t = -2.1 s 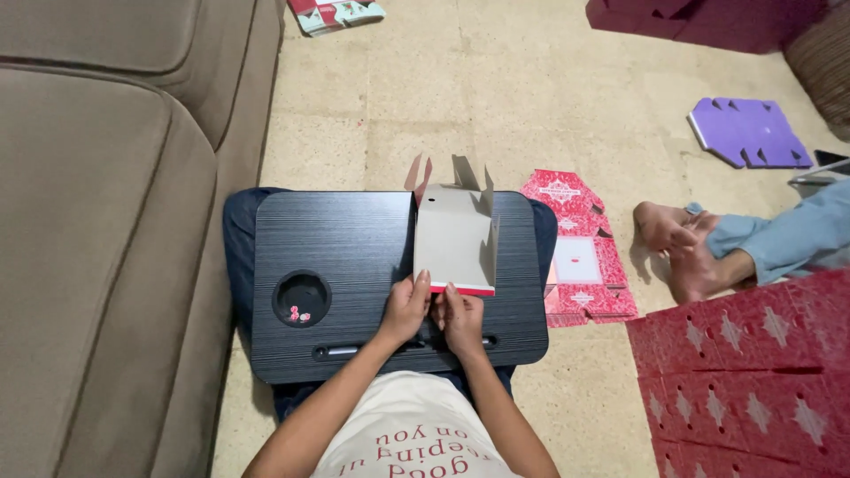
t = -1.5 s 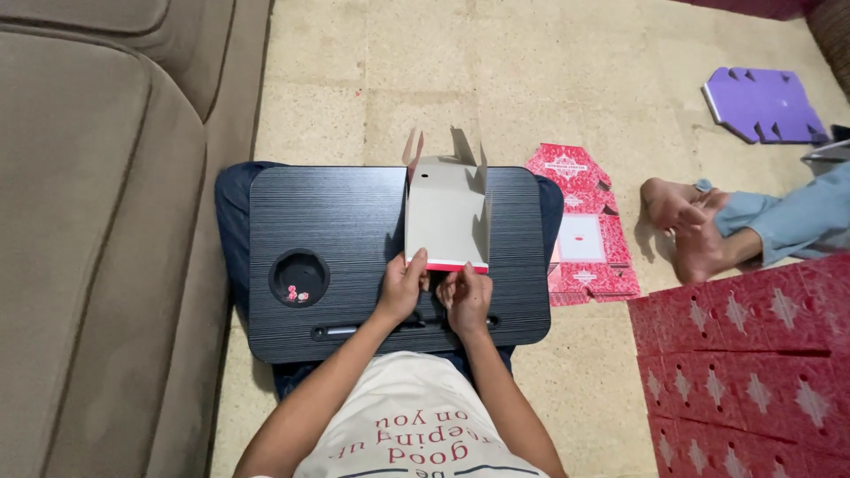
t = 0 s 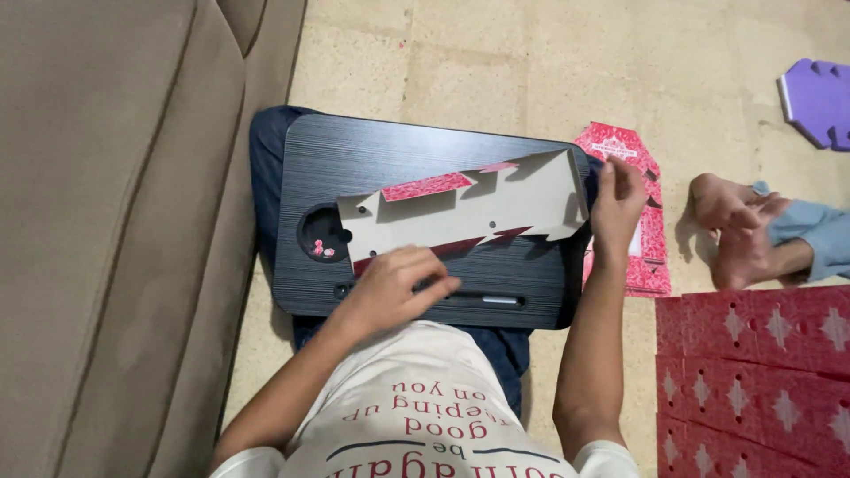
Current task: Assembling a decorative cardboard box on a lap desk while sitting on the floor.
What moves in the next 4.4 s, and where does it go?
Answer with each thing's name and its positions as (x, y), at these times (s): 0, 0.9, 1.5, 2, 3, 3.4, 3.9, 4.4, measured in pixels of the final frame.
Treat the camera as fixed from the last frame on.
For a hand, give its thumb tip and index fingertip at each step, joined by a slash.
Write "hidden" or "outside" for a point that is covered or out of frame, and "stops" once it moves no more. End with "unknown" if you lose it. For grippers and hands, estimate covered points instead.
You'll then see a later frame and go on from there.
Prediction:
pink patterned cardboard box: (465, 212) (470, 170) (455, 211) (454, 221) (458, 229) (453, 198) (425, 184) (430, 202)
left hand: (457, 282)/(445, 283) (432, 159)/(442, 154) (455, 243)/(415, 209) (464, 256)/(413, 223) (473, 261)/(453, 216) (427, 207)/(447, 196) (473, 248)/(463, 204) (453, 243)/(451, 241)
right hand: (608, 166)/(610, 160) (471, 314)/(454, 298) (594, 294)/(577, 299) (515, 275)/(510, 296) (496, 276)/(482, 276) (533, 279)/(584, 214) (518, 247)/(529, 228) (499, 259)/(527, 229)

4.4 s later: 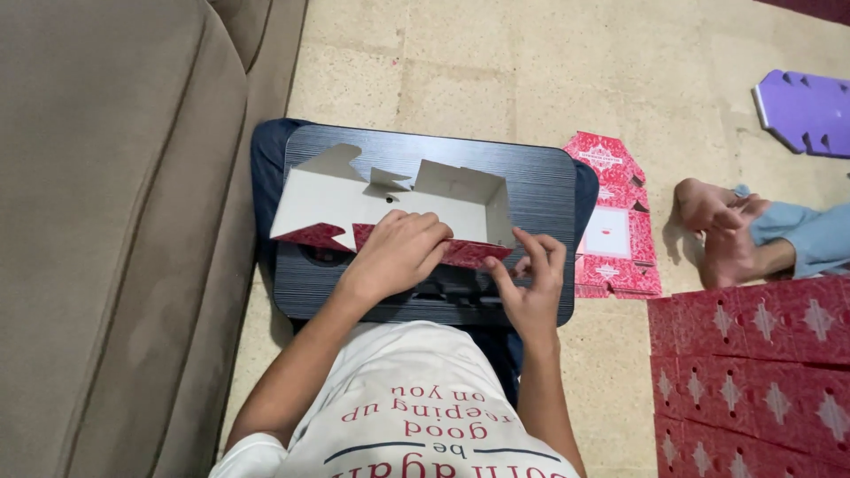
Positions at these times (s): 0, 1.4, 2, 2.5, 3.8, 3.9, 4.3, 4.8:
pink patterned cardboard box: (425, 206) (445, 273) (406, 192) (491, 198) (495, 234) (500, 239) (542, 270) (518, 222)
left hand: (447, 244)/(445, 242) (468, 254)/(470, 246) (494, 271)/(508, 237) (524, 320)/(488, 303) (406, 231)/(430, 220) (412, 231)/(436, 224) (440, 241)/(461, 254) (480, 264)/(493, 254)
right hand: (492, 259)/(518, 230) (485, 267)/(497, 245) (489, 277)/(480, 270) (499, 254)/(504, 247) (533, 304)/(572, 316) (543, 305)/(599, 345) (611, 373)/(609, 415) (540, 296)/(533, 302)

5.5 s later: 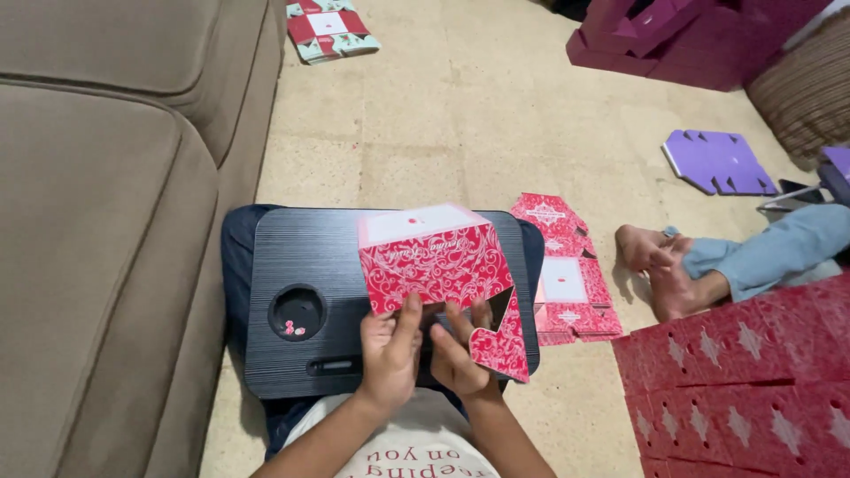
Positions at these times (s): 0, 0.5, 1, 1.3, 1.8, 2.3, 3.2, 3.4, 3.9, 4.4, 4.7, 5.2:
pink patterned cardboard box: (438, 266) (439, 264) (439, 259) (442, 263) (423, 252) (391, 234) (449, 278) (447, 291) (447, 282) (434, 270) (431, 276) (428, 280)
left hand: (415, 299)/(419, 320) (408, 287)/(425, 283) (410, 287)/(427, 285) (422, 288)/(439, 286) (398, 277)/(416, 298) (351, 245)/(399, 233) (362, 251)/(386, 236) (413, 316)/(420, 295) (401, 333)/(399, 330) (415, 289)/(421, 277) (415, 288)/(416, 280) (400, 268)/(404, 257)
right hand: (440, 340)/(434, 328) (468, 290)/(472, 276) (474, 288)/(474, 289) (466, 287)/(468, 289) (423, 299)/(416, 311) (442, 341)/(441, 348) (517, 326)/(533, 309) (520, 311)/(533, 294) (531, 310)/(539, 291) (448, 292)/(448, 264) (463, 277)/(460, 258) (488, 285)/(493, 261)

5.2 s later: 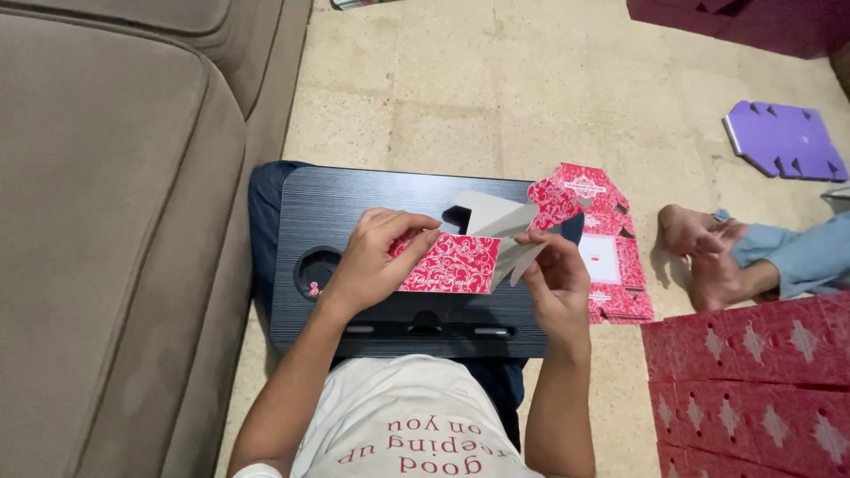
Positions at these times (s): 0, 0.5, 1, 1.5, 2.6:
pink patterned cardboard box: (462, 252) (480, 233) (482, 212) (450, 196) (451, 245)
left hand: (434, 237)/(440, 227) (450, 243)/(456, 231) (457, 253)/(457, 241) (459, 267)/(455, 259) (406, 269)/(391, 208)
right hand: (526, 261)/(534, 236) (493, 243)/(518, 215) (476, 266)/(476, 239) (464, 253)/(467, 247) (537, 231)/(527, 216)

